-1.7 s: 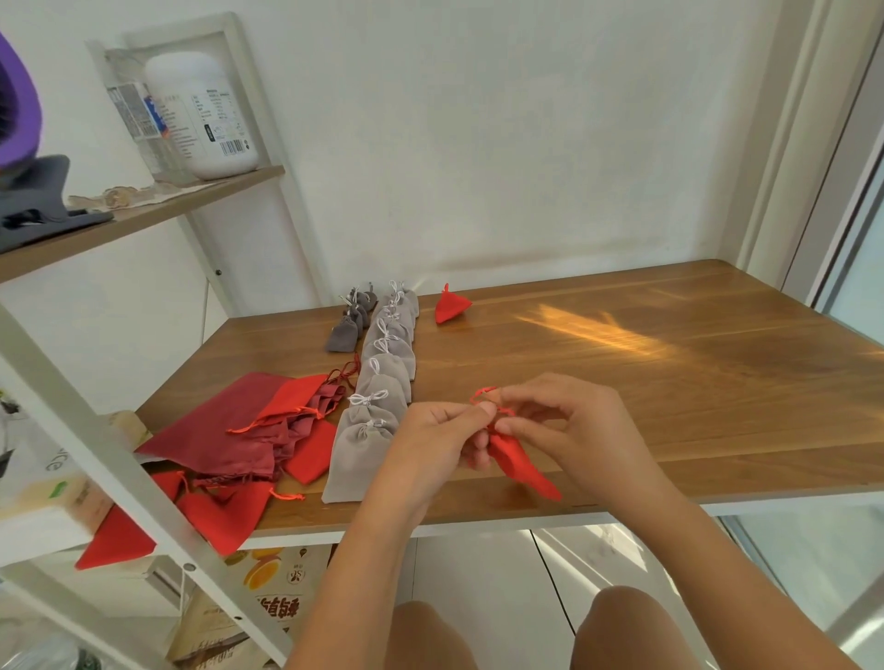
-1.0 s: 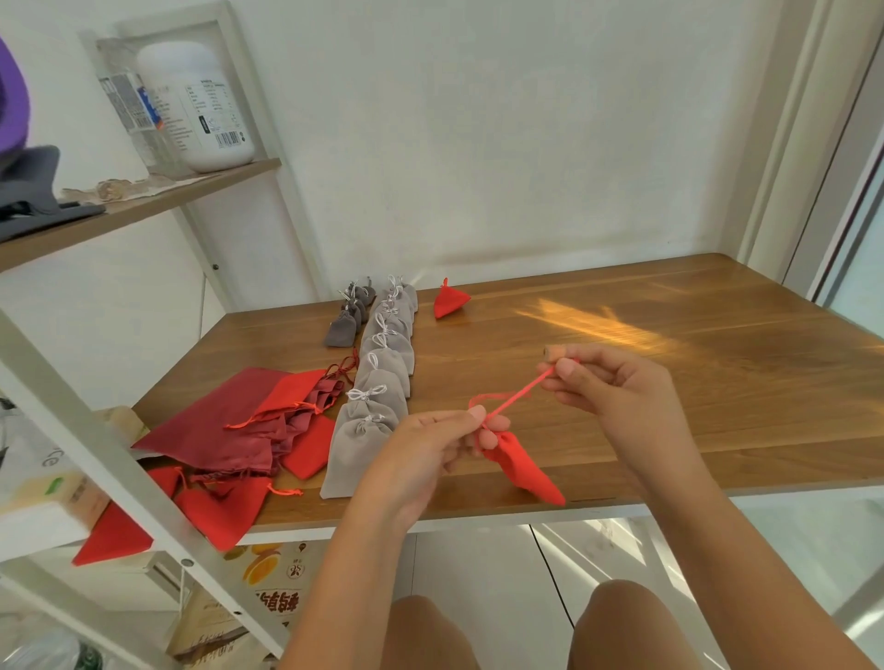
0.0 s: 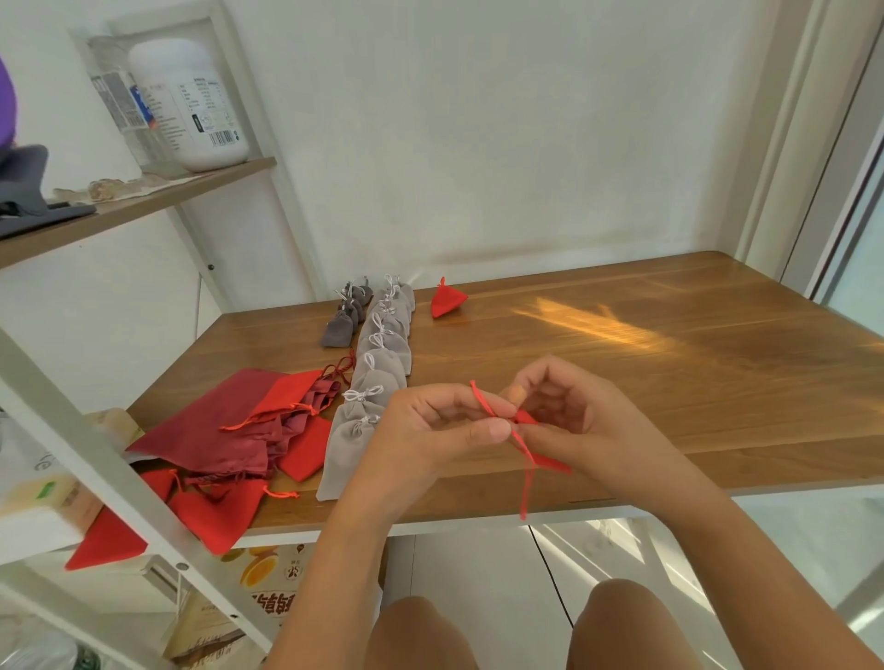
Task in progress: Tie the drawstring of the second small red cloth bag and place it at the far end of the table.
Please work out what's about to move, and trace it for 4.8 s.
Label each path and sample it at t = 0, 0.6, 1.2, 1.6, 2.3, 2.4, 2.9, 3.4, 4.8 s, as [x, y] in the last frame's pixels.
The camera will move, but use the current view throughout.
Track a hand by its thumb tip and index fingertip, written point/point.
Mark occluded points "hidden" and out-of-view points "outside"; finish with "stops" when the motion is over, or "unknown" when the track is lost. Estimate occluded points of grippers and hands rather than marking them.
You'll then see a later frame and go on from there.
small red drawstring bag: [536, 439] [539, 427] [517, 466] [492, 486] [507, 468] [505, 464] [551, 462] [542, 468] [509, 459]
left hand: [515, 431]/[520, 415] [505, 410]/[509, 389] [505, 403]/[503, 403] [515, 424]/[507, 407] [508, 415]/[507, 405] [502, 408]/[504, 398] [506, 430]/[510, 427] [509, 442]/[513, 434] [478, 413]/[491, 432]
right hand: [502, 436]/[509, 408] [508, 430]/[523, 419] [514, 401]/[527, 388] [520, 443]/[539, 406] [521, 409]/[526, 392] [515, 415]/[528, 388] [546, 408]/[539, 392] [550, 401]/[537, 382] [479, 433]/[490, 420]

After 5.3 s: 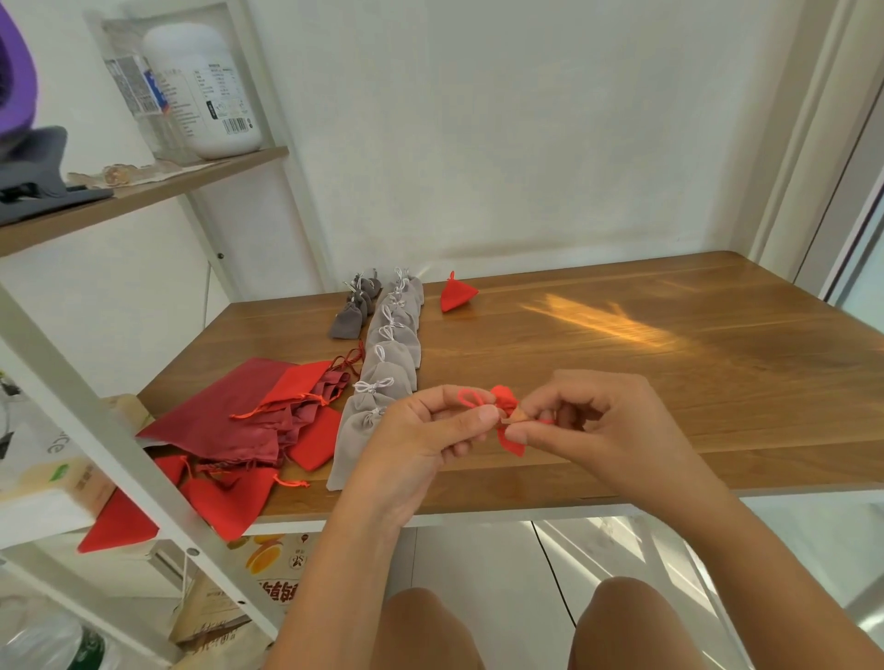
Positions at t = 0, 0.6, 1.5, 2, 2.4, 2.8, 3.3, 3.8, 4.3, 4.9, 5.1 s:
small red drawstring bag: [508, 419] [553, 470] [536, 468] [506, 483] [527, 466] [561, 484] [567, 481] [578, 446] [537, 445] [499, 387] [507, 372]
left hand: [510, 419]/[502, 410] [535, 423]/[529, 407] [494, 411]/[505, 407] [502, 407]/[509, 392] [491, 433]/[494, 438] [511, 431]/[514, 441] [531, 397]/[531, 412] [514, 390]/[510, 400] [506, 379]/[501, 389] [485, 357]/[488, 361] [487, 347]/[480, 344]
right hand: [504, 436]/[514, 434] [523, 419]/[520, 415] [506, 395]/[510, 416] [507, 424]/[545, 404] [537, 428]/[571, 411] [574, 431]/[588, 409] [572, 418]/[617, 398] [568, 385]/[618, 370] [550, 403]/[601, 393] [515, 352]/[513, 326] [507, 339]/[503, 313]

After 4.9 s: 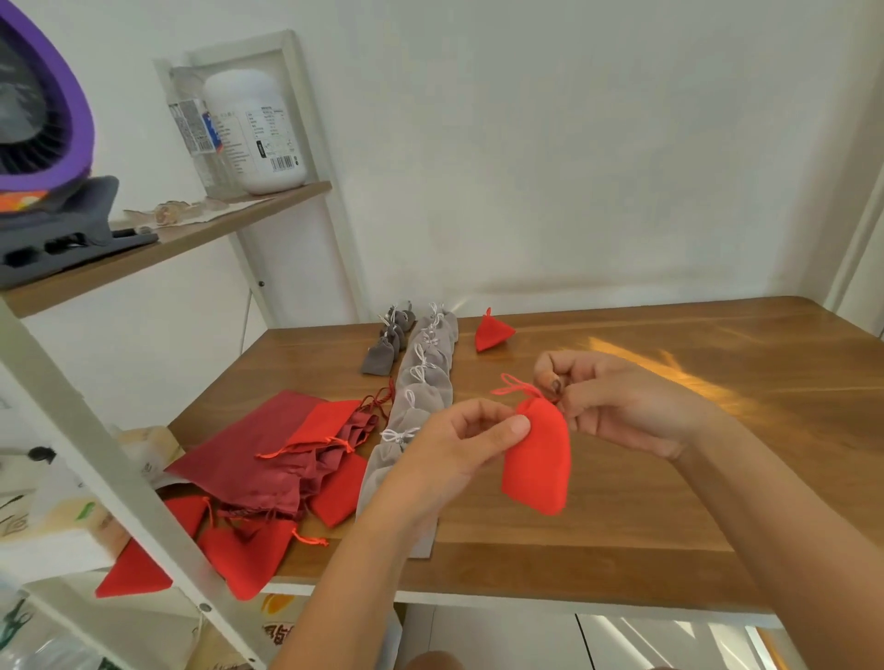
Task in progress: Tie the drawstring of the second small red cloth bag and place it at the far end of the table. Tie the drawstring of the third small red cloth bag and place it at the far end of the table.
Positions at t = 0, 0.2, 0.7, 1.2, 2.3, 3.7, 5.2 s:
small red drawstring bag: [539, 456] [547, 433] [498, 337] [497, 327] [495, 327] [481, 344] [481, 344]
small red drawstring bag: [323, 424] [323, 424] [323, 424] [323, 424] [323, 424] [505, 458] [504, 526]
left hand: [524, 425]/[526, 426] [526, 409]/[517, 400] [477, 336]/[486, 335] [479, 330]/[469, 324] [483, 322]/[479, 338] [483, 465]/[496, 460] [441, 495]/[464, 487]
right hand: [559, 420]/[557, 393] [549, 403]/[546, 374] [533, 393]/[532, 375] [531, 384]/[530, 369] [522, 389]/[520, 364] [562, 470]/[531, 450] [627, 489]/[636, 546]

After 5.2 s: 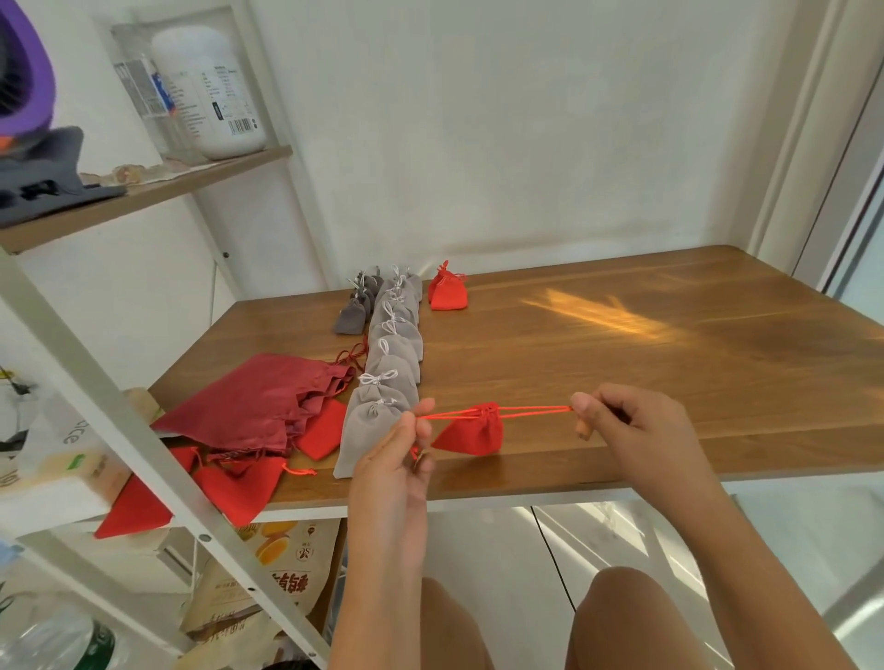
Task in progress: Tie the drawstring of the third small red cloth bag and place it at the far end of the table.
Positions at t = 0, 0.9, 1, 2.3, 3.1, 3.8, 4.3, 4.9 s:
small red drawstring bag: [472, 432] [485, 439] [489, 439] [498, 447] [497, 457] [494, 452] [512, 462] [523, 445]
left hand: [417, 409]/[436, 401] [442, 416]/[462, 409] [447, 410]/[466, 413] [495, 437]/[509, 450] [496, 462]/[502, 442] [486, 429]/[482, 429] [514, 451]/[516, 438] [560, 503]/[550, 496]
right hand: [574, 393]/[582, 436] [552, 383]/[546, 415] [543, 389]/[544, 423] [503, 465]/[502, 435] [502, 470]/[503, 463] [493, 445]/[477, 417] [514, 434]/[495, 422] [570, 417]/[558, 409]

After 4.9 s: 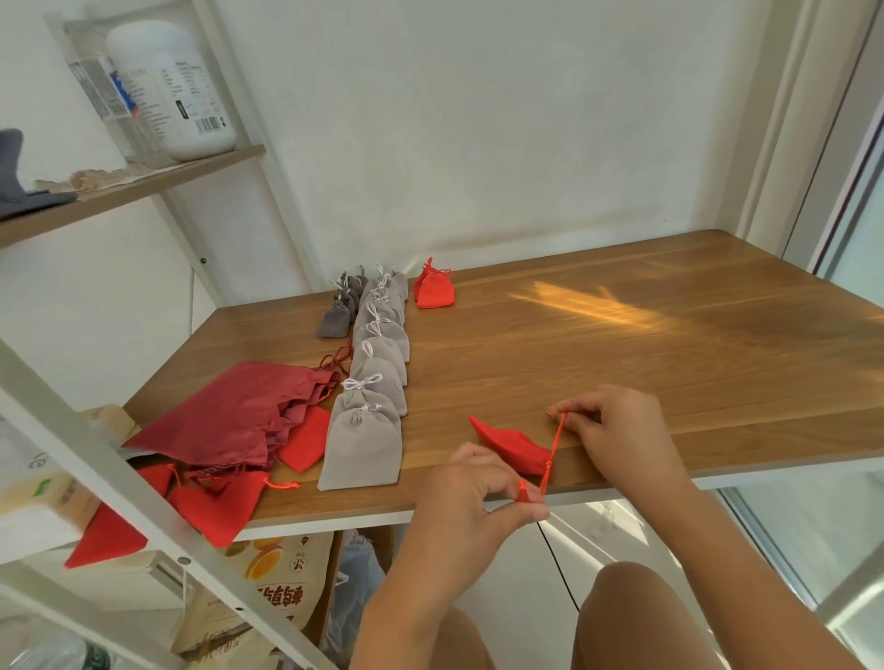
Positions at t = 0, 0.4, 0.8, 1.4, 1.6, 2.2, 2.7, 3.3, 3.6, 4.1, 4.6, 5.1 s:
small red drawstring bag: [514, 448] [475, 423] [456, 431] [475, 451] [475, 460] [461, 442] [469, 440] [482, 424] [497, 408] [519, 436] [534, 457] [537, 473]
left hand: [553, 508]/[542, 501] [469, 457]/[470, 463] [450, 443]/[452, 448] [465, 447]/[472, 478] [470, 433]/[468, 484] [465, 436]/[474, 450] [462, 454]/[470, 457] [488, 461]/[466, 440] [489, 453]/[479, 443] [482, 425]/[499, 412] [504, 431]/[505, 426] [523, 419]/[522, 412]
right hand: [562, 415]/[550, 407] [539, 421]/[534, 410] [468, 448]/[469, 474] [460, 431]/[460, 450] [452, 432]/[453, 436] [475, 436]/[450, 404] [486, 433]/[468, 455] [505, 438]/[489, 453] [499, 425]/[503, 418] [496, 456]/[493, 434] [511, 440]/[513, 436] [534, 443]/[551, 414]

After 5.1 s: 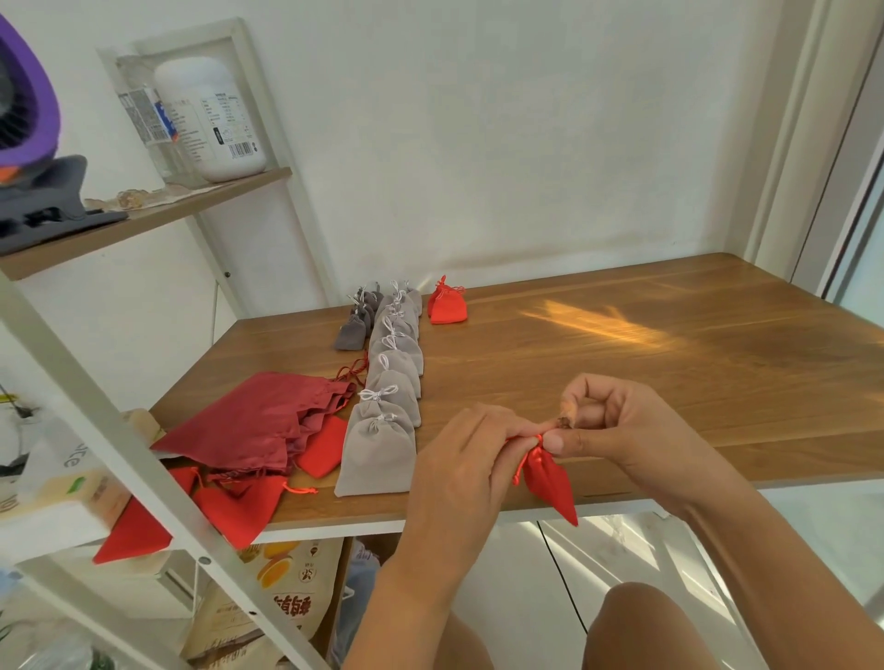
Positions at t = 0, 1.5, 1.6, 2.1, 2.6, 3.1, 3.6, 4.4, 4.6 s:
small red drawstring bag: [548, 481] [545, 465] [536, 455] [511, 471] [528, 477] [518, 467] [506, 475] [515, 424] [509, 421]
left hand: [536, 429]/[534, 423] [514, 431]/[519, 453] [518, 437]/[520, 462] [487, 406]/[496, 442] [484, 424]/[491, 420] [496, 427]/[498, 435] [485, 442]/[493, 452] [506, 413]/[509, 411] [498, 402]/[511, 404]
right hand: [547, 450]/[562, 425] [534, 413]/[531, 411] [535, 420]/[534, 420] [525, 428]/[527, 427] [516, 438]/[515, 433] [507, 437]/[502, 438] [495, 441]/[487, 441] [506, 409]/[498, 395] [497, 416]/[491, 396]

